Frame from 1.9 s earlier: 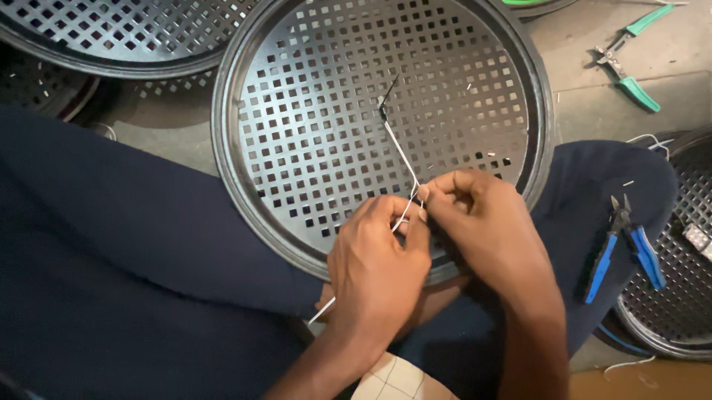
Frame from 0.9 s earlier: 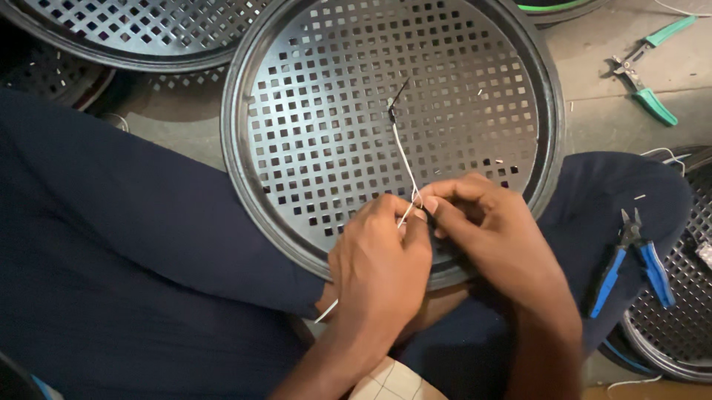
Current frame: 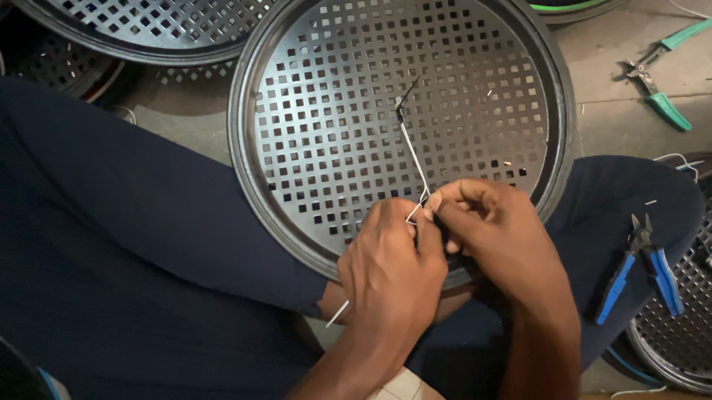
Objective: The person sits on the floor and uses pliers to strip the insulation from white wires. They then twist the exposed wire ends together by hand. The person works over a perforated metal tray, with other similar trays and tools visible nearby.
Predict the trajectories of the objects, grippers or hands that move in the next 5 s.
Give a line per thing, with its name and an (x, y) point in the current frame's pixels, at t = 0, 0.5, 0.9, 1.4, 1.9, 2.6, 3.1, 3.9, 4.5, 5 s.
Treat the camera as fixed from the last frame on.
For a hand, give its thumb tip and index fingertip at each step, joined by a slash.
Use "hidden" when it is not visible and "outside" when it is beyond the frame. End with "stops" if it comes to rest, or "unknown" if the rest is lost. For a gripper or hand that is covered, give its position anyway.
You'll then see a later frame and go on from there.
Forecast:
left hand: (425, 211)/(415, 221) (424, 213)/(415, 218) (422, 215)/(415, 219) (420, 216)/(413, 220) (420, 217)/(412, 216) (422, 214)/(414, 213) (423, 217)/(414, 214) (424, 217)/(417, 221) (429, 219)/(419, 219) (425, 227)/(417, 212)
right hand: (438, 205)/(428, 214) (447, 210)/(439, 190) (433, 214)/(432, 197) (438, 214)/(428, 198) (438, 212)/(422, 195) (480, 189)/(468, 167) (436, 220)/(429, 217) (447, 209)/(435, 209) (439, 206)/(431, 213) (430, 206)/(440, 214)

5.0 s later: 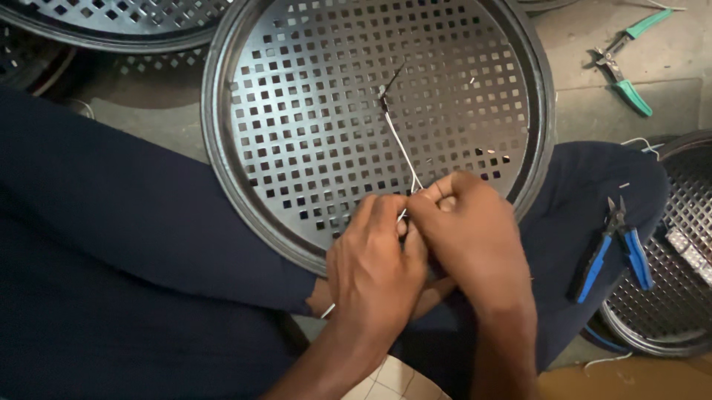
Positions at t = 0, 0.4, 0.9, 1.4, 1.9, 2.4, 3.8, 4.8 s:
right hand: (418, 200)/(426, 207) (440, 207)/(425, 206) (428, 195)/(420, 199) (434, 222)/(415, 217) (424, 202)/(418, 209) (425, 186)/(424, 209) (428, 192)/(416, 202) (429, 194)/(420, 207)

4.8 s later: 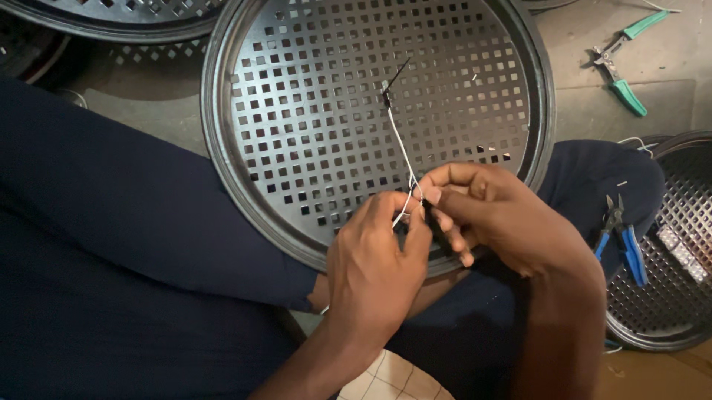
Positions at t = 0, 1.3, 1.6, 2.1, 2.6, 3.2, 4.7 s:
right hand: (429, 192)/(421, 205) (440, 199)/(417, 191) (444, 202)/(418, 188) (449, 189)/(429, 177) (428, 204)/(412, 205) (432, 210)/(423, 215) (443, 191)/(428, 196)

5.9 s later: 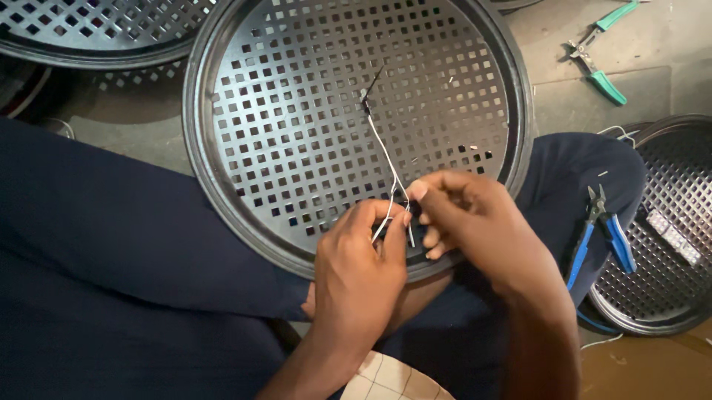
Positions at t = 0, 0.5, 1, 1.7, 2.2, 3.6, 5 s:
left hand: (402, 216)/(396, 217) (400, 217)/(394, 214) (402, 217)/(395, 214) (402, 218)/(395, 216) (404, 218)/(396, 216) (401, 216)/(394, 215) (392, 203)/(399, 197)
right hand: (420, 190)/(409, 202) (410, 205)/(405, 210) (406, 197)/(411, 208) (414, 200)/(406, 206) (425, 202)/(414, 203) (409, 192)/(415, 211) (419, 241)/(412, 222)

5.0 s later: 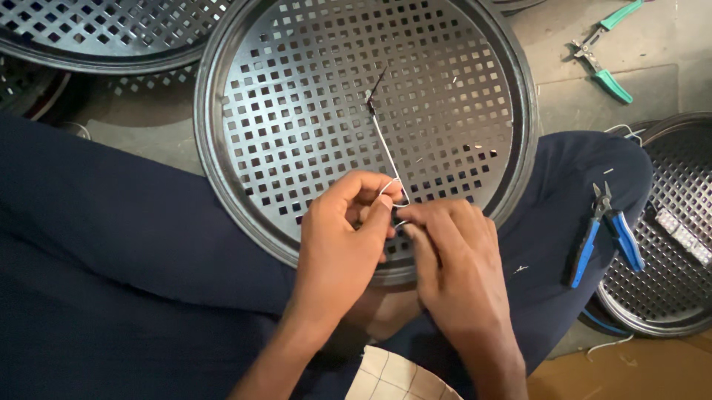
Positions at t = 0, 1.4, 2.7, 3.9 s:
left hand: (389, 196)/(396, 191) (389, 214)/(386, 194) (398, 222)/(398, 224) (403, 212)/(404, 207)
right hand: (415, 233)/(408, 214) (410, 223)/(420, 198) (417, 218)/(426, 204) (414, 216)/(422, 203)

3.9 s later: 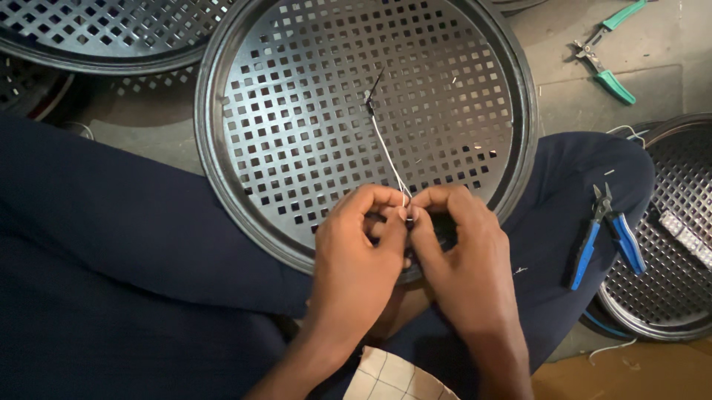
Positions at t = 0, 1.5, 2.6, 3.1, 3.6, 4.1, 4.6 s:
left hand: (404, 213)/(405, 207) (390, 206)/(390, 196) (400, 206)/(404, 196) (399, 213)/(408, 194) (393, 217)/(398, 189) (394, 217)/(402, 202) (391, 216)/(404, 200)
right hand: (415, 217)/(423, 203) (402, 209)/(409, 197) (416, 217)/(431, 190) (412, 217)/(414, 195) (404, 211)/(413, 200) (421, 211)/(425, 196) (406, 216)/(409, 199)

